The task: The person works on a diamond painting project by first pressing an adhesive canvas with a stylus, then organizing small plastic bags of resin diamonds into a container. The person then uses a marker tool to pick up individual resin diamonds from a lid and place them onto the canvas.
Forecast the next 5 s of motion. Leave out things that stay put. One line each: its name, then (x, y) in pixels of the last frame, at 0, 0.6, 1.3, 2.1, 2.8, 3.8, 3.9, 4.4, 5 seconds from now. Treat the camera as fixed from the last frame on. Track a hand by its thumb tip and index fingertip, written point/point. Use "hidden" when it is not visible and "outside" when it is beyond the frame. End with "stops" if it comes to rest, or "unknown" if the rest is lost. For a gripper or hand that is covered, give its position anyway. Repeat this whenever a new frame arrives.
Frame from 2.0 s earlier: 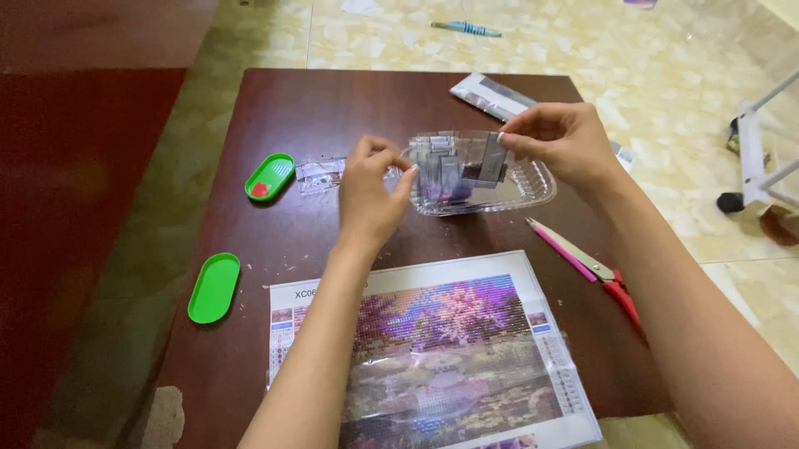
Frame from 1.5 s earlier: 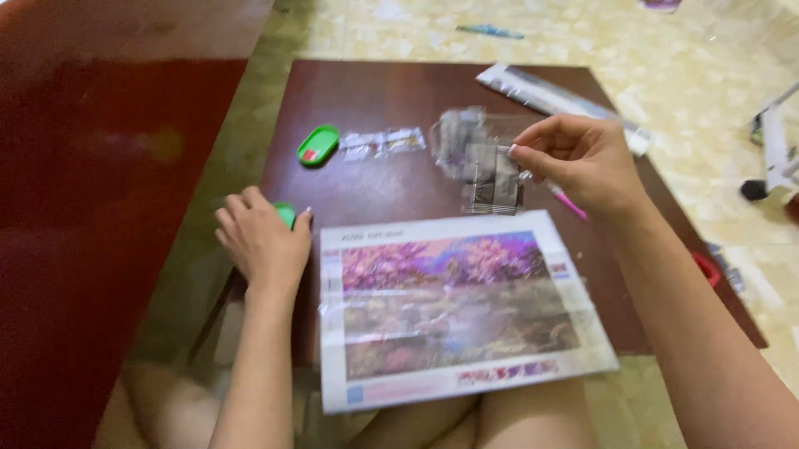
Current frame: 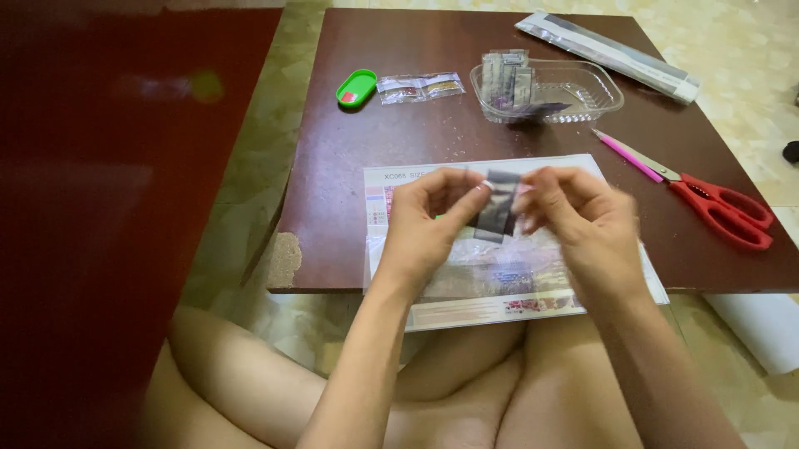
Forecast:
small plastic bag of dark resin diamonds: (496, 203) (483, 166) (465, 178) (463, 182) (463, 181) (464, 182) (466, 180) (488, 151) (486, 79)
left hand: (483, 198)/(486, 186) (414, 176)/(423, 163) (442, 198)/(441, 196) (443, 198)/(440, 198) (441, 196)/(438, 196) (443, 196)/(441, 196) (444, 194)/(439, 194) (463, 157)/(472, 149) (457, 98)/(461, 100)
right hand: (540, 180)/(523, 181) (504, 170)/(513, 157) (468, 196)/(480, 148) (463, 197)/(472, 155) (461, 198)/(470, 163) (463, 200)/(474, 168) (466, 196)/(479, 167) (513, 163)/(502, 162) (604, 122)/(597, 128)

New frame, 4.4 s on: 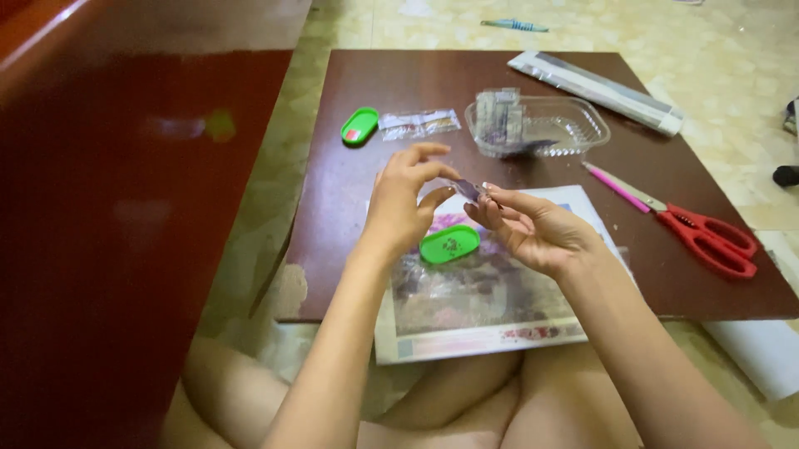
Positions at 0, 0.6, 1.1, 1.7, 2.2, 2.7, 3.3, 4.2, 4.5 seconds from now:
small plastic bag of dark resin diamonds: (469, 191) (469, 119) (505, 115) (505, 115) (505, 115) (505, 115) (505, 115) hidden hidden
plain green oval tray: (449, 244) (449, 244) (449, 244) (445, 237) (492, 266) (476, 277) (431, 269) (420, 266) (420, 267)
pink stylus pen: (618, 188) (618, 188) (597, 183) (590, 175) (614, 181) (570, 213) (545, 203) (477, 220) (475, 222)
left hand: (449, 191)/(458, 184) (444, 132)/(448, 133) (440, 166)/(440, 154) (445, 255)/(424, 226) (485, 281)/(464, 250) (480, 284)/(455, 253) (449, 273)/(426, 242) stops
right hand: (497, 196)/(488, 193) (582, 155)/(577, 160) (602, 200)/(612, 193) (591, 180)/(605, 182) (609, 184)/(609, 158) (591, 206)/(592, 192) (523, 200)/(508, 201) (454, 216)/(458, 228) (451, 216)/(455, 228)

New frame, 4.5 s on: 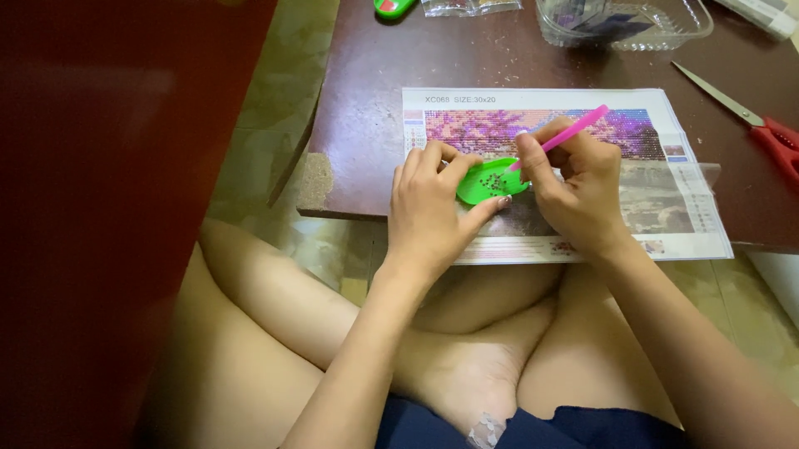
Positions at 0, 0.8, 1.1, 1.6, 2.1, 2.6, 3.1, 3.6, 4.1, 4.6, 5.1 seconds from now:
pink stylus pen: (559, 138) (564, 101) (563, 102) (560, 102) (567, 134) (555, 144) (575, 108) (558, 106) (581, 106) (558, 119) (562, 121)
right hand: (522, 134)/(522, 151) (530, 97)/(528, 117) (528, 97)/(526, 115) (523, 99)/(522, 117) (532, 124)/(527, 146) (517, 139)/(516, 156) (536, 101)/(533, 122) (522, 102)/(523, 120) (547, 97)/(539, 118) (522, 114)/(523, 126) (528, 116)/(527, 126)

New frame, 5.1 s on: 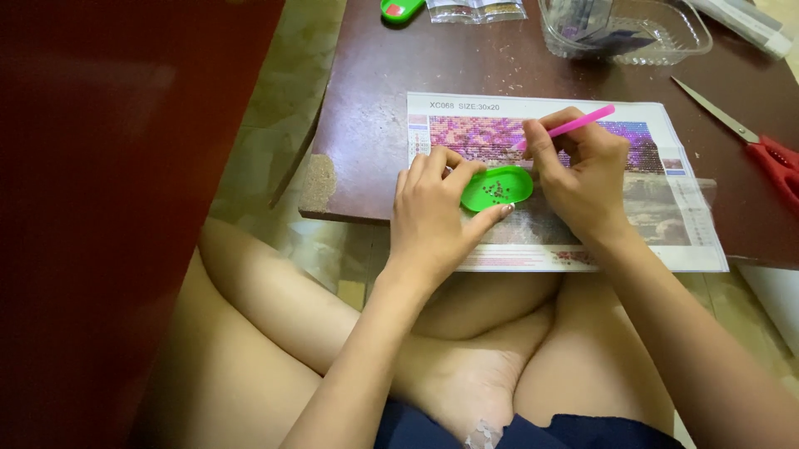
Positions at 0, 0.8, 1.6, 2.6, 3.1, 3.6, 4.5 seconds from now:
pink stylus pen: (567, 127) (560, 166) (550, 171) (566, 157) (578, 147) (508, 101) (522, 99)
right hand: (533, 121)/(532, 131) (531, 140)/(518, 139) (523, 149)/(505, 142) (527, 161)/(521, 169) (535, 144)/(527, 161) (473, 107)/(470, 123) (484, 103)/(476, 119)

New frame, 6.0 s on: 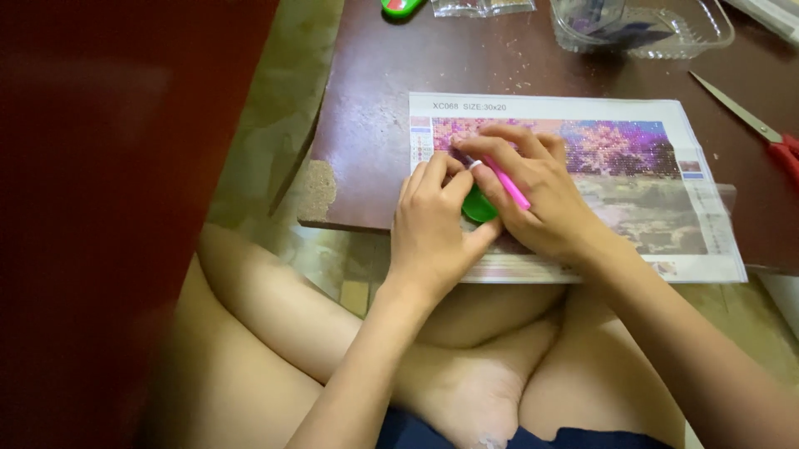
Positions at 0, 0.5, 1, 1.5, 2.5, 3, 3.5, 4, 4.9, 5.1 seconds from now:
plain green oval tray: (482, 202) (480, 200) (481, 200) (481, 201) (480, 202) (485, 199) (500, 190) stops
pink stylus pen: (502, 178) (501, 176) (502, 177) (503, 176) (501, 179) (511, 172) (610, 149) (579, 171) (618, 127) (598, 117)
left hand: (495, 216)/(475, 194) (495, 216)/(475, 194) (496, 216)/(474, 196) (498, 217)/(476, 197) (498, 217)/(475, 198) (505, 220)/(481, 187) (507, 210)/(486, 175) stops
right hand: (477, 165)/(458, 143) (476, 162)/(455, 140) (475, 161)/(457, 142) (476, 159)/(460, 143) (478, 164)/(457, 148) (483, 155)/(465, 143) (580, 129)/(544, 130) (540, 168)/(529, 182) (574, 118)/(565, 136) (552, 111)/(546, 127)

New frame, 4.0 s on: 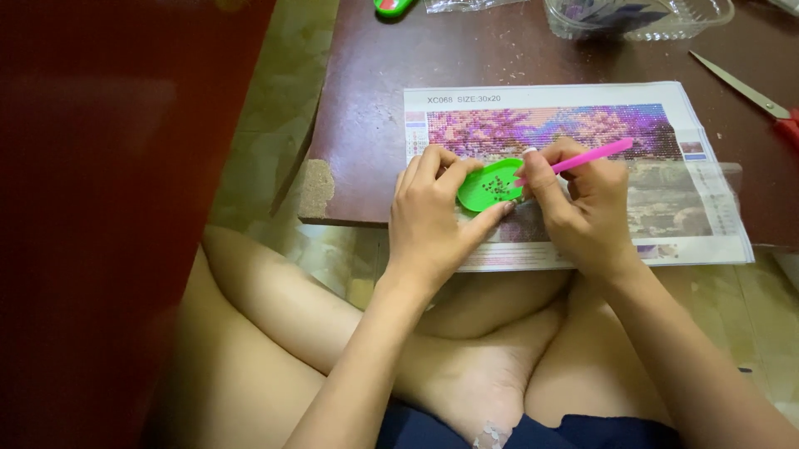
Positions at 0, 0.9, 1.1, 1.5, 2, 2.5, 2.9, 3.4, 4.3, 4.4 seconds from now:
pink stylus pen: (573, 162) (611, 115) (590, 106) (574, 110) (574, 112) (572, 112) (579, 130) (555, 150) (578, 110) (581, 109)
right hand: (534, 160)/(524, 175) (566, 109)/(558, 127) (544, 102)/(539, 119) (535, 108)/(530, 127) (531, 112)/(529, 126) (528, 111)/(529, 128) (533, 129)/(526, 148) (514, 152)/(515, 166) (535, 111)/(532, 126) (538, 108)/(535, 122)

